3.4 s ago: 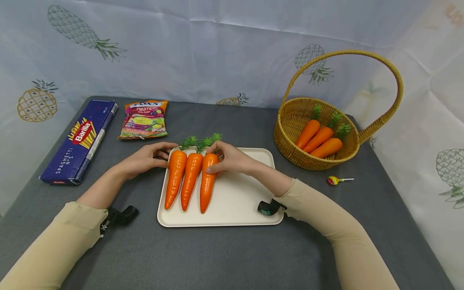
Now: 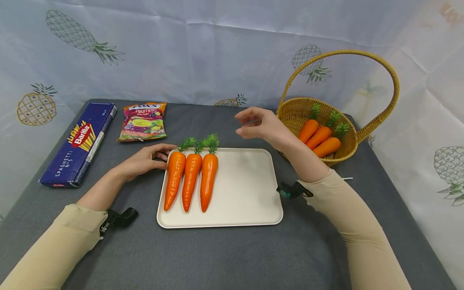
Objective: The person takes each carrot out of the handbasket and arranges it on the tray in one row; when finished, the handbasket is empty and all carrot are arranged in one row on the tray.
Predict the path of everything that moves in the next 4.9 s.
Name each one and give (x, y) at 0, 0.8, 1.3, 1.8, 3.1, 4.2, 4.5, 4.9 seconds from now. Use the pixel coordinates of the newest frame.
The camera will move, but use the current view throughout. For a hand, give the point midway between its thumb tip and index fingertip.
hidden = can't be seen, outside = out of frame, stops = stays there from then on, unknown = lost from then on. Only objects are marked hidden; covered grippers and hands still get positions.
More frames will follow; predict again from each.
right hand: (237, 124) (274, 103) (295, 97) (311, 93) (316, 111) (307, 119) stops

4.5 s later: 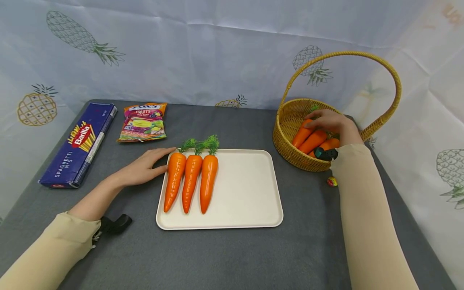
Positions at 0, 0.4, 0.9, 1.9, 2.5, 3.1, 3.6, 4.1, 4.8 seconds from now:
orange toy carrot with green top: (302, 135) (301, 134) (301, 134) (304, 126) (303, 120) (277, 127) (259, 139) (245, 153) (233, 169)
right hand: (306, 121) (306, 120) (305, 120) (313, 107) (311, 99) (282, 103) (261, 116) (244, 130) (230, 149)

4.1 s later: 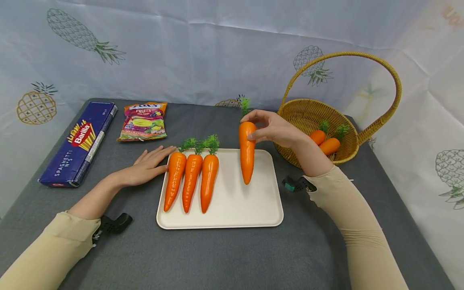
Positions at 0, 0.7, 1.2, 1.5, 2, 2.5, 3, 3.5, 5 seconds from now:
orange toy carrot with green top: (247, 151) (235, 168) (231, 177) (230, 180) (228, 182) stops
right hand: (245, 129) (231, 148) (226, 159) (225, 162) (224, 164) (223, 163) (222, 163) (222, 163) (240, 138)

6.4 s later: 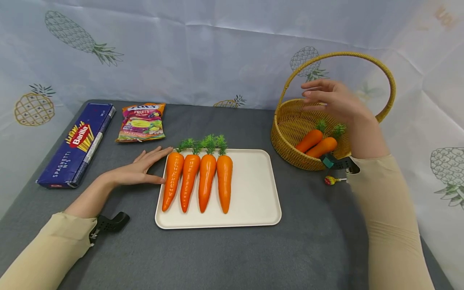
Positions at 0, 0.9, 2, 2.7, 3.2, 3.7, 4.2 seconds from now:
orange toy carrot with green top: (310, 141) (310, 141) (310, 141) (305, 139) (304, 138) (303, 137) (301, 134)
right hand: (306, 90) (315, 104) (316, 125) (309, 131) (309, 133) (308, 133) (308, 126)

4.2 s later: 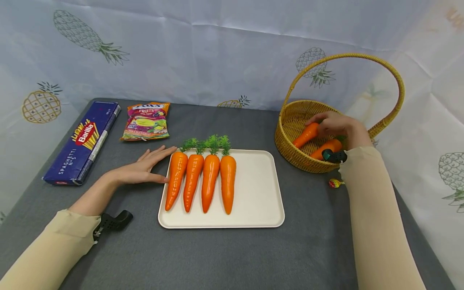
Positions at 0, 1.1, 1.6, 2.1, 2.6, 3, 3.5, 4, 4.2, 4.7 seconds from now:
orange toy carrot with green top: (306, 136) (309, 127) (310, 109) (289, 126) (268, 149) (257, 161) (250, 174) (246, 181) stops
right hand: (313, 128) (319, 113) (324, 94) (299, 108) (273, 128) (259, 142) (249, 155) (244, 162) stops

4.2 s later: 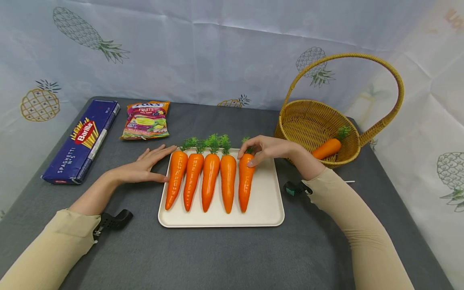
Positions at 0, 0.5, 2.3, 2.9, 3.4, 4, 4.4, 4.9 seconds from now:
right hand: (243, 163) (241, 162) (246, 155) (256, 140) (278, 123) (298, 112) (310, 112) (321, 109)

